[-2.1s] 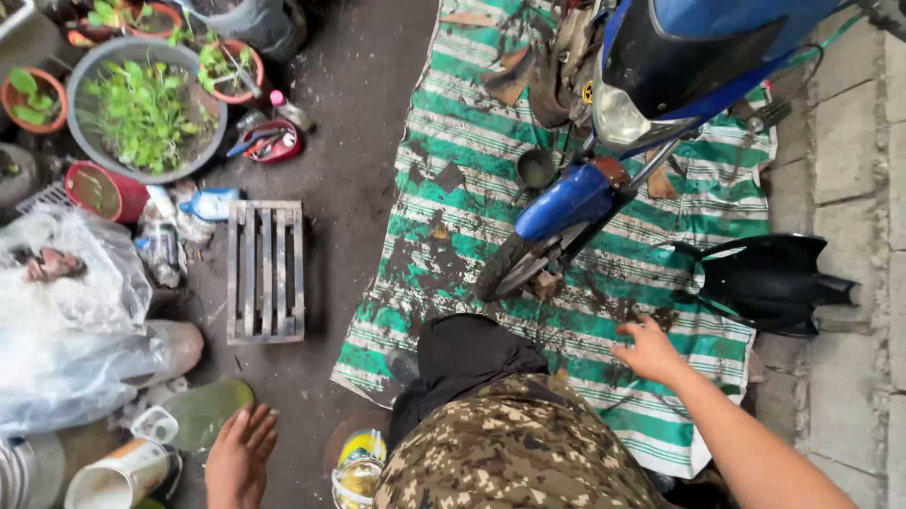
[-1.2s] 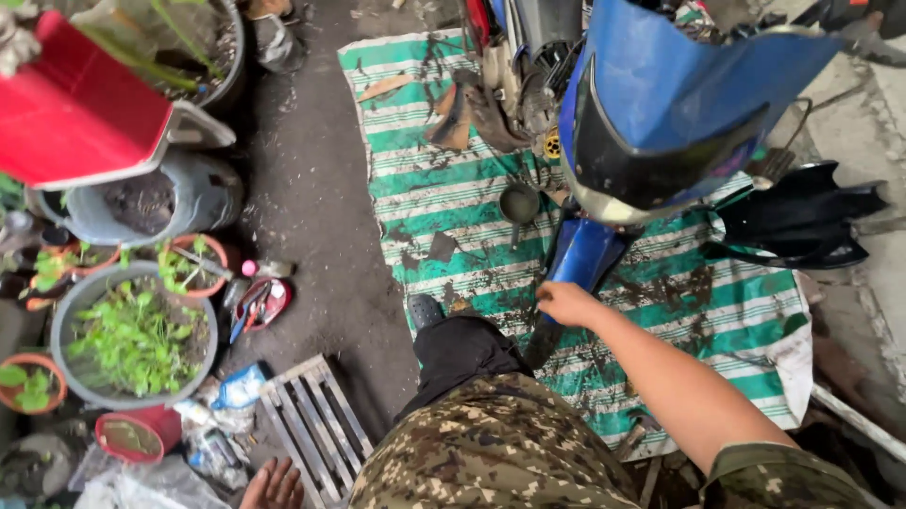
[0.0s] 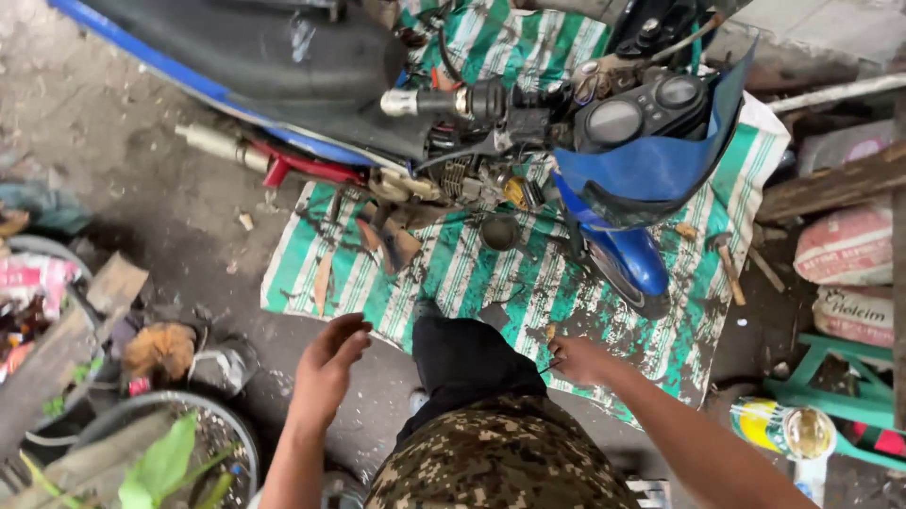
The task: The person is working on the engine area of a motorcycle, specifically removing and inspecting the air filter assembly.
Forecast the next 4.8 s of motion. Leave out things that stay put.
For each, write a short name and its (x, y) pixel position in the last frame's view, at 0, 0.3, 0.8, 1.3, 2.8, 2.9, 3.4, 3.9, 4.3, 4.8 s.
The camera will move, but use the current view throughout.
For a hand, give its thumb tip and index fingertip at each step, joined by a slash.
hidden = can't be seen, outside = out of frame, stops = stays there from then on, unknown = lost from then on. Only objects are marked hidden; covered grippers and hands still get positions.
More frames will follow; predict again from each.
motorcycle handlebar and steering assembly: (595, 99) (595, 99) (597, 108) (581, 126) (615, 61) (619, 56) (619, 56) (619, 56) hidden hidden
left hand: (363, 333)/(367, 317) (390, 219)/(379, 194) (423, 153)/(422, 109) (410, 152)/(413, 128) (666, 192)/(645, 217) (593, 188)/(581, 213) (295, 282)/(283, 281) (501, 301)/(494, 305) (475, 330)/(480, 336) (846, 385)/(823, 364)
right hand: (551, 367)/(548, 353) (517, 329)/(517, 314) (481, 268)/(493, 257) (418, 249)/(457, 236) (649, 353)/(690, 351) (560, 429)/(600, 433) outside outside outside outside

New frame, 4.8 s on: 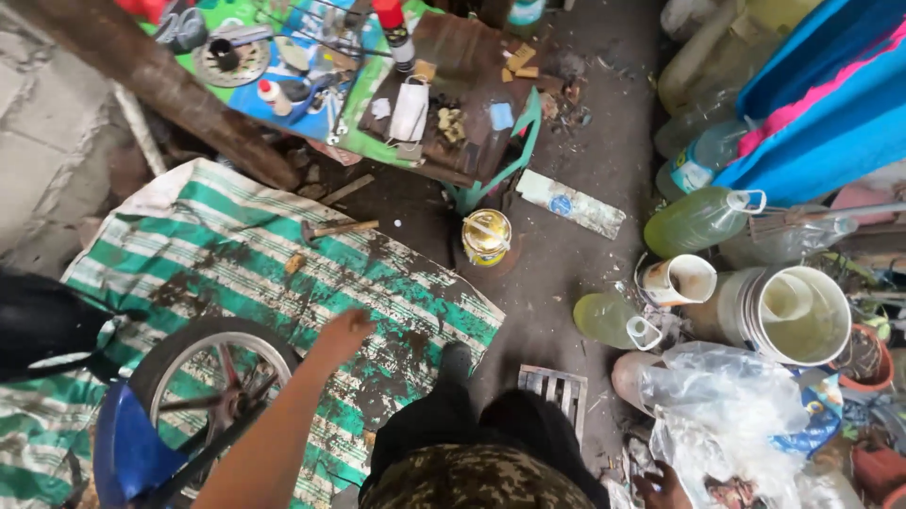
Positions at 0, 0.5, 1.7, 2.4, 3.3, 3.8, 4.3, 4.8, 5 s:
hanging blue cloth: (835, 120) (835, 120) (768, 118) hidden hidden hidden hidden hidden hidden
left hand: (376, 322)/(367, 312) (429, 273)/(430, 269) outside outside outside outside outside outside outside
right hand: (632, 471)/(654, 459) (685, 331)/(701, 325) outside outside outside outside outside outside outside

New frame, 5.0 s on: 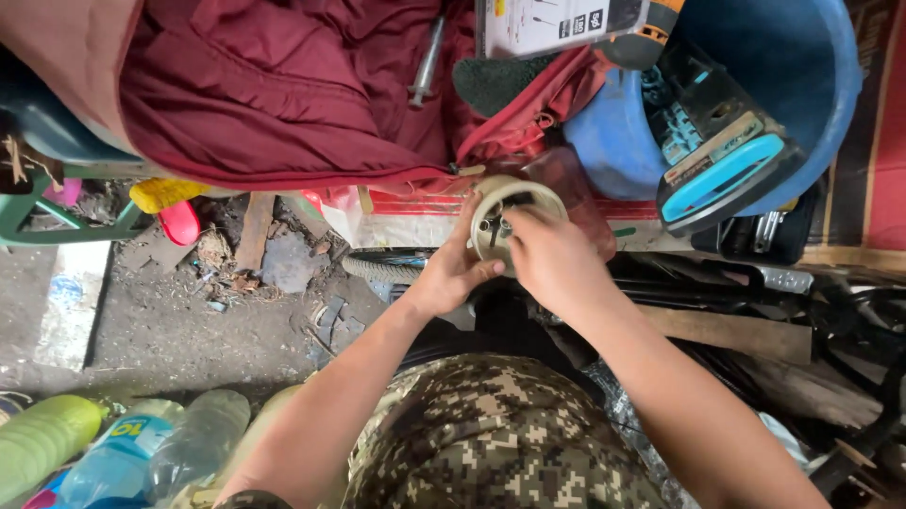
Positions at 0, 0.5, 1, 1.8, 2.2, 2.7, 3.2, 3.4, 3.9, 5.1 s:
left hand: (506, 269)/(480, 195) (510, 274)/(483, 199) (509, 273)/(482, 197) (501, 264)/(473, 192) (506, 266)/(477, 194) (508, 269)/(480, 195) (513, 267)/(482, 198) (514, 266)/(483, 198) (515, 262)/(481, 194) (510, 244)/(475, 184)
right hand: (508, 231)/(499, 213) (526, 228)/(531, 225) (503, 232)/(509, 209) (558, 199)/(562, 169) (566, 197)/(569, 161) (549, 247)/(536, 239) (509, 211)/(511, 211) (506, 213)/(507, 212) (498, 214)/(498, 213) (542, 205)/(530, 192)

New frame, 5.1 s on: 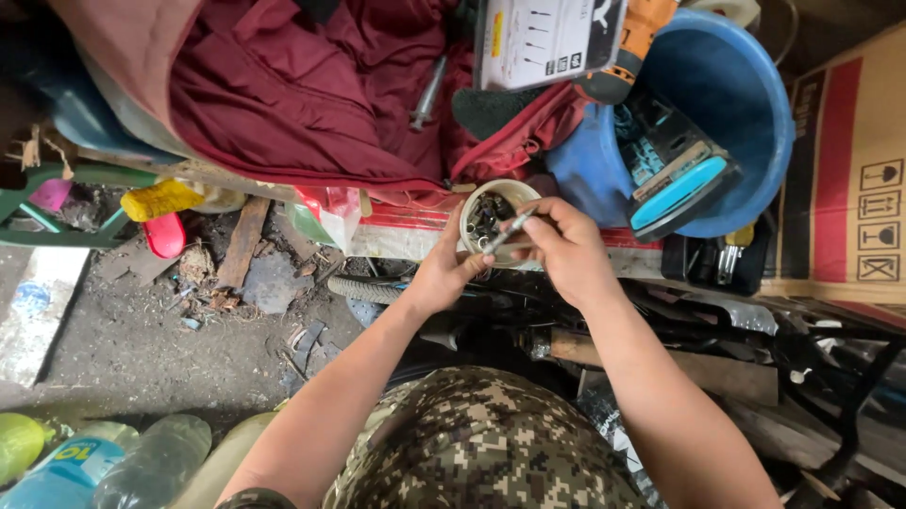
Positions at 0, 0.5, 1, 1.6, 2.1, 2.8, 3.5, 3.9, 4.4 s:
slim metal socket adapter: (507, 233) (543, 269) (557, 262) (573, 255) (518, 315) (359, 380) outside outside outside
left hand: (496, 255)/(465, 201) (493, 253)/(461, 199) (492, 257)/(459, 201) (495, 248)/(461, 192) (486, 226)/(473, 176) (260, 486)/(248, 460) outside outside unknown
right hand: (526, 219)/(516, 208) (554, 253)/(536, 239) (538, 218)/(543, 196) (567, 252)/(563, 225) (519, 328)/(507, 301) (359, 384)/(343, 379) outside outside outside

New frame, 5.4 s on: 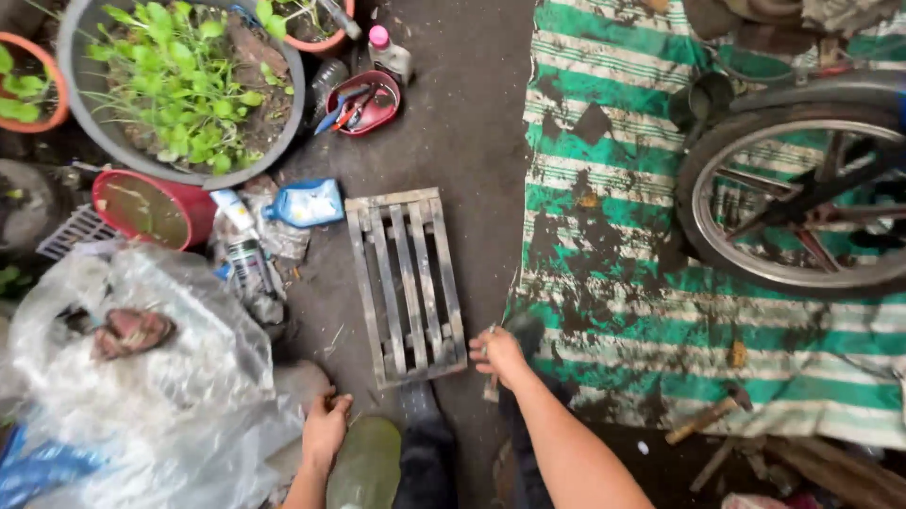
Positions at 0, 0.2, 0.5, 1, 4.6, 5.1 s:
slatted wooden stool: (406, 287) (406, 287) (401, 297) (497, 153) outside outside
slim metal socket adapter: (491, 336) (479, 287) hidden hidden hidden hidden
left hand: (349, 398)/(339, 392) (366, 342)/(343, 337) (381, 292)/(342, 304) (471, 145)/(422, 157) unknown
right hand: (485, 336)/(480, 339) (472, 296)/(467, 298) (443, 302)/(441, 307) (514, 209)/(511, 218) unknown

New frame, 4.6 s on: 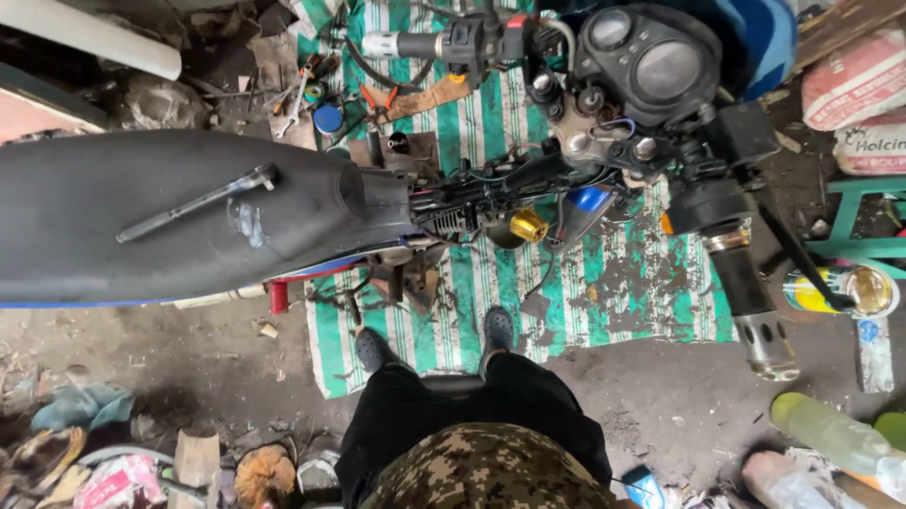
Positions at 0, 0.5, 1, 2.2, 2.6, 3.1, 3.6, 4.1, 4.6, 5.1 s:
slim metal socket adapter: hidden hidden hidden (465, 294) (465, 297) (478, 271) hidden hidden hidden hidden

